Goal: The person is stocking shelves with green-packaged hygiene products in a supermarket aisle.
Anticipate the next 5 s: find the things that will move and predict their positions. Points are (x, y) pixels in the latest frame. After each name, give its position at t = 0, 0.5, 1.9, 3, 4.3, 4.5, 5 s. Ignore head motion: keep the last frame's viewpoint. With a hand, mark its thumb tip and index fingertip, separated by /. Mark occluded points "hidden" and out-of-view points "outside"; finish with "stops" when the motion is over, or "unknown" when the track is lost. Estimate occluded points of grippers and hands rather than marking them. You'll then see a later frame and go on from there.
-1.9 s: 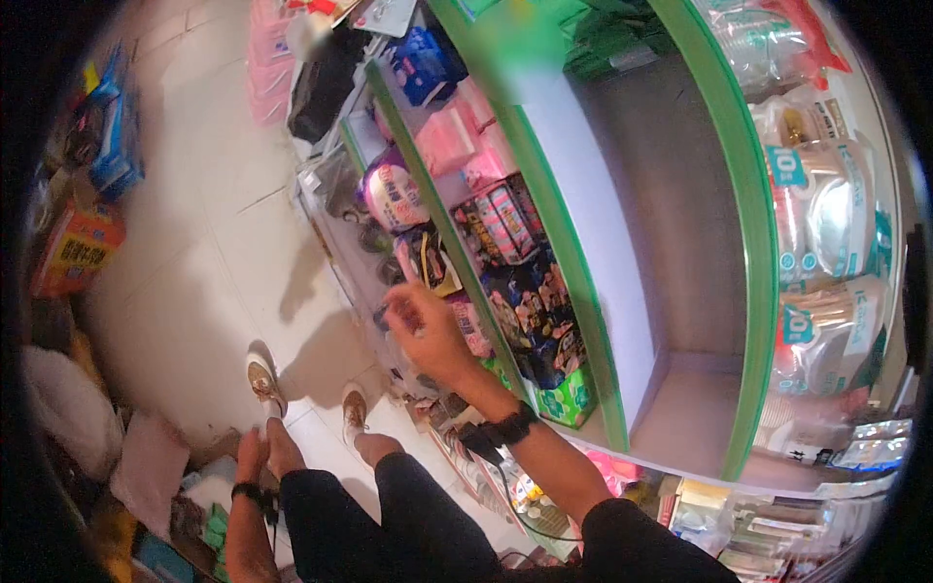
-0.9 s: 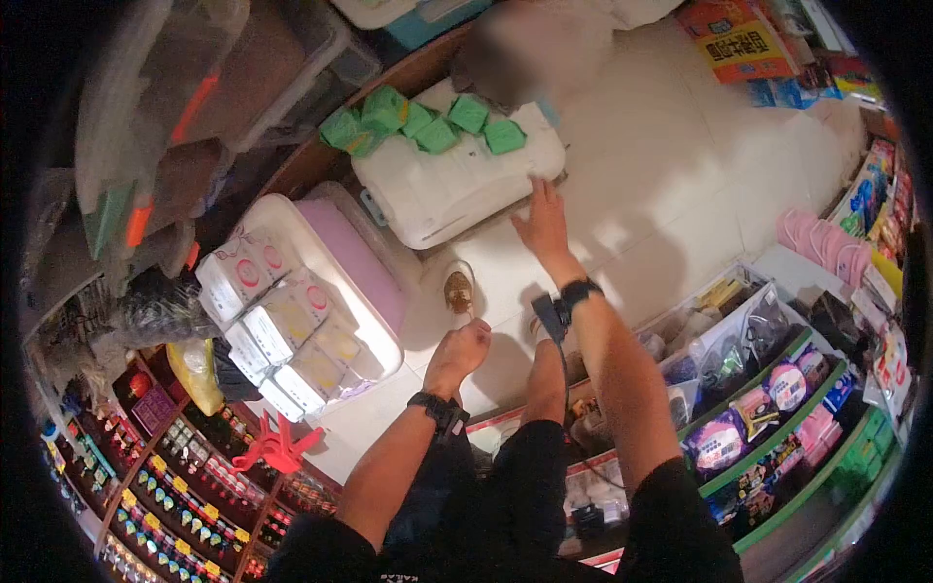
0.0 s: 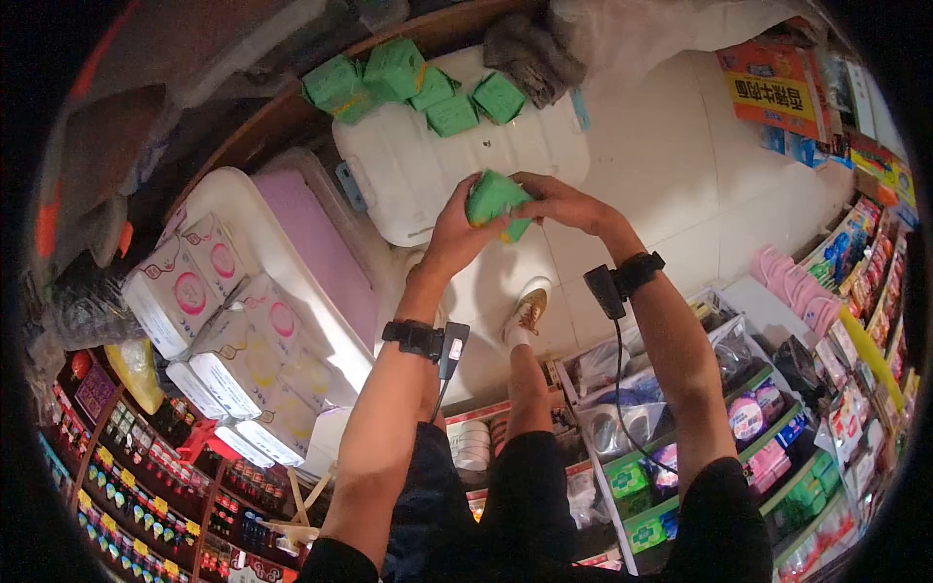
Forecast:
green sanitary pad pack: (497, 204) (472, 324) (747, 502) (759, 507) hidden hidden hidden
green sanitary pad pack: (499, 98) (494, 95) (742, 513) (761, 524) hidden hidden hidden
left hand: (503, 212)/(469, 171) (472, 325)/(456, 305) (744, 502)/(755, 483) (727, 402)/(724, 398) (634, 296)/(629, 285) (573, 260)/(570, 228) (451, 146)/(457, 105)
right hand: (513, 203)/(508, 184) (490, 108)/(510, 69) (736, 511)/(747, 521) (769, 513)/(764, 525) (792, 420)/(795, 415) (744, 334)/(746, 325) (575, 197)/(570, 183)

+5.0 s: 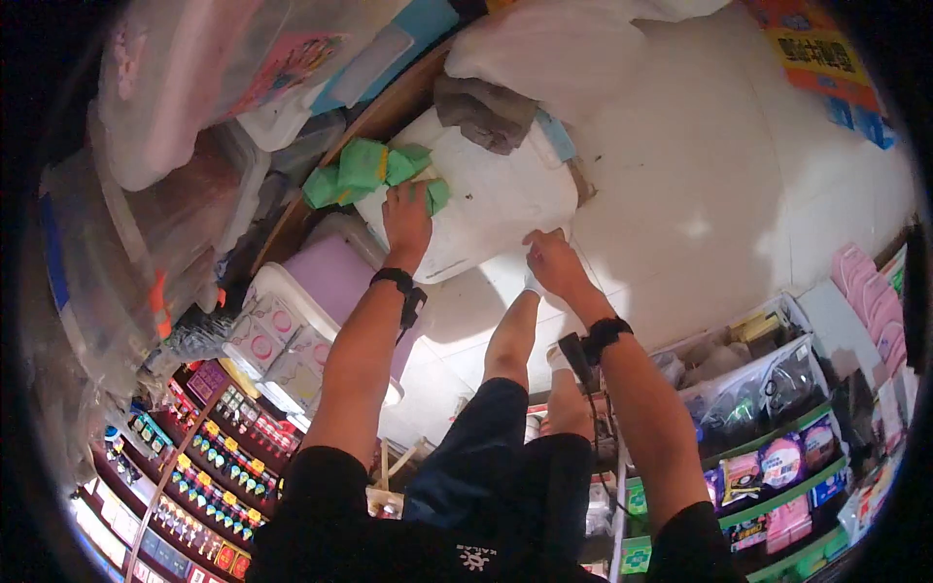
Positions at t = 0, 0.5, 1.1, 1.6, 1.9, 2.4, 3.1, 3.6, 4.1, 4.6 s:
green sanitary pad pack: (432, 195) (520, 239) (591, 286) (714, 335) (745, 428) (746, 540) outside outside hidden hidden
green sanitary pad pack: (407, 162) (407, 162) (465, 174) (674, 355) (722, 441) (740, 540) (773, 568) (783, 566) hidden hidden
green sanitary pad pack: (363, 163) (363, 163) (363, 163) (363, 163) (363, 163) (363, 163) (363, 163) (363, 163) (363, 163) (411, 188)
left hand: (425, 215)/(420, 179) (482, 204)/(473, 176) (461, 191)/(455, 153) (672, 365)/(700, 306) (737, 449)/(767, 404) (739, 554)/(766, 534) (723, 481)/(726, 474) (647, 390)/(651, 386) (618, 368)/(617, 356) (437, 204)/(385, 191)
right hand: (534, 250)/(530, 236) (521, 240)/(533, 210) (594, 282)/(607, 270) (726, 360)/(735, 330) (744, 449)/(754, 423) (734, 551)/(749, 533) (773, 575)/(770, 579) (784, 567)/(779, 571) (771, 555)/(770, 556) (574, 304)/(571, 294)

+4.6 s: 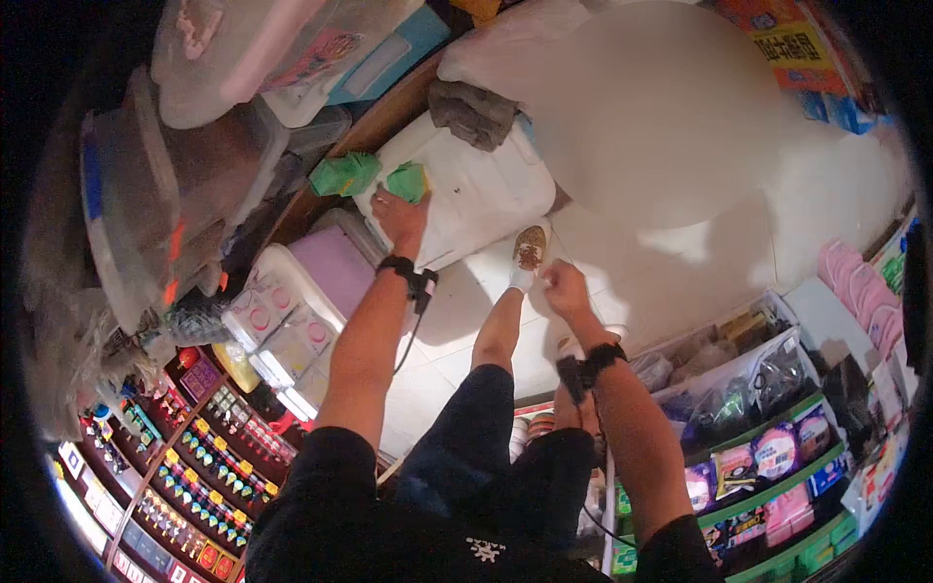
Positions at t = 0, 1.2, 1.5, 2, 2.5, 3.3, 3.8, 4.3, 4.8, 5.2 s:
green sanitary pad pack: (407, 182) (537, 248) (568, 266) (623, 340) (726, 574) outside outside hidden hidden hidden
green sanitary pad pack: (329, 178) (324, 177) (410, 226) (563, 321) (623, 360) (601, 388) (602, 379) (744, 531) (666, 414) (566, 311)
left hand: (428, 193)/(384, 180) (347, 181)/(342, 151) (348, 184)/(334, 160) (579, 325)/(579, 291) (647, 375)/(658, 358) (626, 406)/(629, 383) (626, 399)/(627, 376) (746, 537)/(753, 516) (622, 364)/(620, 357) (394, 213)/(362, 191)
right hand: (550, 281)/(547, 271) (514, 251)/(524, 234) (552, 271)/(562, 264) (620, 359)/(639, 352) outside outside outside (747, 558)/(759, 553) (673, 421)/(687, 409) (562, 313)/(584, 289)

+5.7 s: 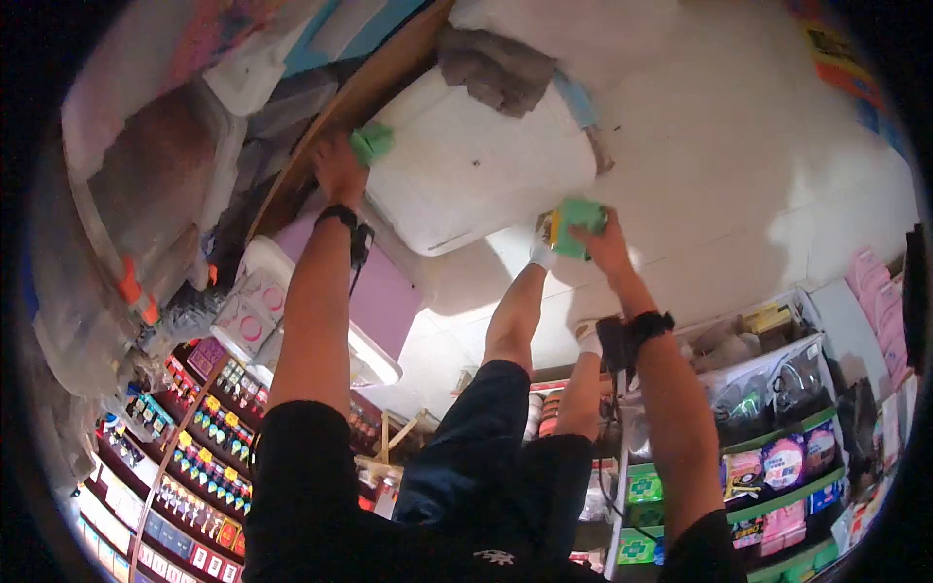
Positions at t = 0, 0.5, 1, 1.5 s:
green sanitary pad pack: (579, 229) (625, 378) (679, 546) outside
green sanitary pad pack: (370, 143) (734, 399) outside outside
left hand: (364, 162)/(343, 136) (704, 392)/(736, 370) outside outside
right hand: (571, 226)/(596, 207) (629, 378)/(648, 370) (672, 550)/(690, 541) outside

